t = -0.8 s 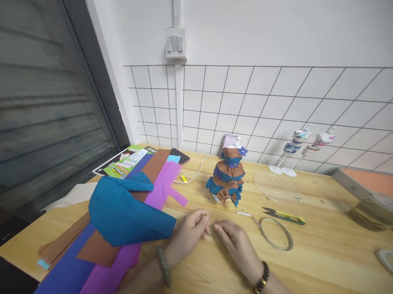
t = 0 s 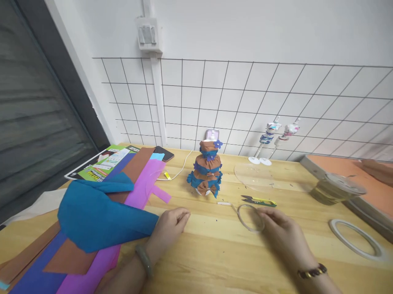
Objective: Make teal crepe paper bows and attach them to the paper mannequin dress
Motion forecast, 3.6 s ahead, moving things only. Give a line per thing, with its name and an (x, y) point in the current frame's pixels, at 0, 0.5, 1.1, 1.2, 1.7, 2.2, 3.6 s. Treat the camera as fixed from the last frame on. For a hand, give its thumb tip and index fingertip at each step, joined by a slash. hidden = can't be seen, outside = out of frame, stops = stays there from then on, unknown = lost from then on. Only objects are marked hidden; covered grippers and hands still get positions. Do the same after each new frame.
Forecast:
left hand: (188, 215)/(190, 221) (190, 218)/(193, 226) (186, 216)/(191, 212) (180, 209)/(182, 198) (172, 199)/(168, 187) (171, 196)/(166, 187) (184, 205)/(179, 222)
right hand: (260, 214)/(257, 213) (262, 214)/(260, 207) (209, 229)/(198, 213) (200, 219)/(189, 205) (172, 194)/(174, 185) (174, 203)/(178, 192) (277, 200)/(275, 200)

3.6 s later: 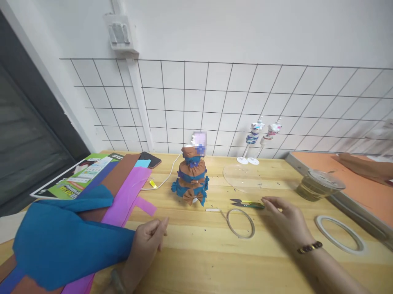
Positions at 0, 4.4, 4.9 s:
right hand: (265, 202)/(264, 201) (244, 152)/(243, 151) (240, 166)/(236, 166)

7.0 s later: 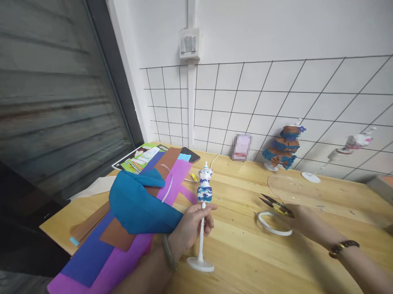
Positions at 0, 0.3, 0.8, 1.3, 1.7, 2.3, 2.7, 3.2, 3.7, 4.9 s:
white mannequin with blue paper remnants: (204, 189) (208, 191) (214, 195) (212, 190) (210, 188) (211, 188) (211, 188) (211, 188) (207, 186) (203, 185)
yellow and green thread snips: (278, 207) (291, 207) (321, 206) (280, 189) (227, 212) (223, 215) (224, 216) (224, 218) (221, 218) (216, 213)
thin, nearly used-up tape roll: (274, 223) (284, 222) (306, 219) (258, 195) stops
left hand: (210, 206)/(217, 207) (213, 210)/(220, 212) (219, 214)/(222, 219) (215, 206)/(218, 214) (211, 204)/(213, 215) (213, 207)/(212, 220) (213, 207)/(211, 218) (213, 207)/(211, 218) (209, 209)/(212, 215) (207, 203)/(209, 211)

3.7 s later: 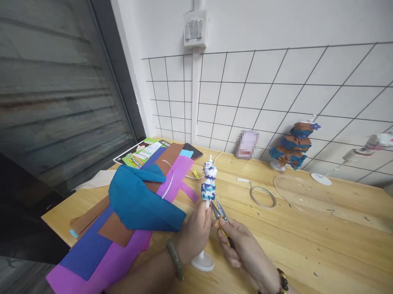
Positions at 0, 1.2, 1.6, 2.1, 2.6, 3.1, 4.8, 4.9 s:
white mannequin with blue paper remnants: (209, 185) (205, 183) (204, 184) (205, 185) (208, 186) (209, 190) (212, 187) (215, 190)
yellow and green thread snips: (222, 219) (217, 213) (216, 214) (219, 210) (220, 209) (221, 205) (229, 208) (230, 210)
right hand: (219, 217)/(216, 229) (214, 211)/(213, 221) (213, 210)/(212, 222) (216, 206)/(215, 218) (216, 205)/(215, 217) (217, 202)/(217, 216) (232, 208)/(228, 223) (235, 215)/(234, 229)

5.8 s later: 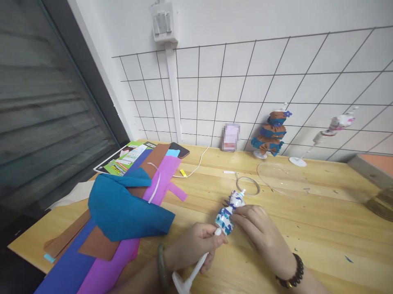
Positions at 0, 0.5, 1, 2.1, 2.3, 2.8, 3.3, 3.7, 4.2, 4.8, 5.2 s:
white mannequin with blue paper remnants: (228, 216) (229, 220) (223, 205) (224, 207) (225, 206) (214, 198) (225, 209) (212, 198) (203, 189) (206, 192) (207, 193)
left hand: (223, 237)/(225, 245) (225, 243)/(225, 251) (213, 216)/(216, 234) (214, 215)/(219, 229) (214, 213)/(220, 225) (206, 204)/(207, 224) (216, 217)/(221, 231) (203, 205)/(217, 220) (195, 199)/(210, 206) (197, 201)/(212, 209) (197, 201)/(212, 210)
right hand: (239, 226)/(228, 219) (237, 220)/(233, 222) (239, 220)/(234, 220) (231, 217)/(229, 220) (233, 218)/(231, 223) (222, 238)/(215, 244) (231, 215)/(229, 222) (234, 212)/(233, 223) (257, 201)/(260, 215) (274, 221)/(265, 214) (271, 215)/(265, 213)

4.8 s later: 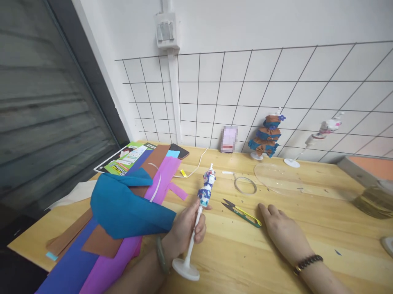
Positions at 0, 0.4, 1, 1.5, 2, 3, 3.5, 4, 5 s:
white mannequin with blue paper remnants: (206, 190) (207, 191) (206, 190) (203, 188) (207, 191) (208, 192) (214, 199) (234, 192) (235, 173)
left hand: (197, 198)/(212, 206) (198, 199)/(212, 207) (197, 198)/(211, 207) (194, 196)/(208, 205) (198, 199)/(212, 208) (200, 198)/(212, 209) (204, 208)/(230, 226) (234, 213)/(230, 193) (232, 186)/(235, 173)
right hand: (270, 218)/(261, 212) (268, 213)/(261, 211) (287, 238)/(269, 221) (291, 235)/(274, 220) (279, 221)/(274, 220) (279, 216)/(266, 209) (224, 194)/(216, 196) (235, 181)/(233, 189) (237, 186)/(235, 188)

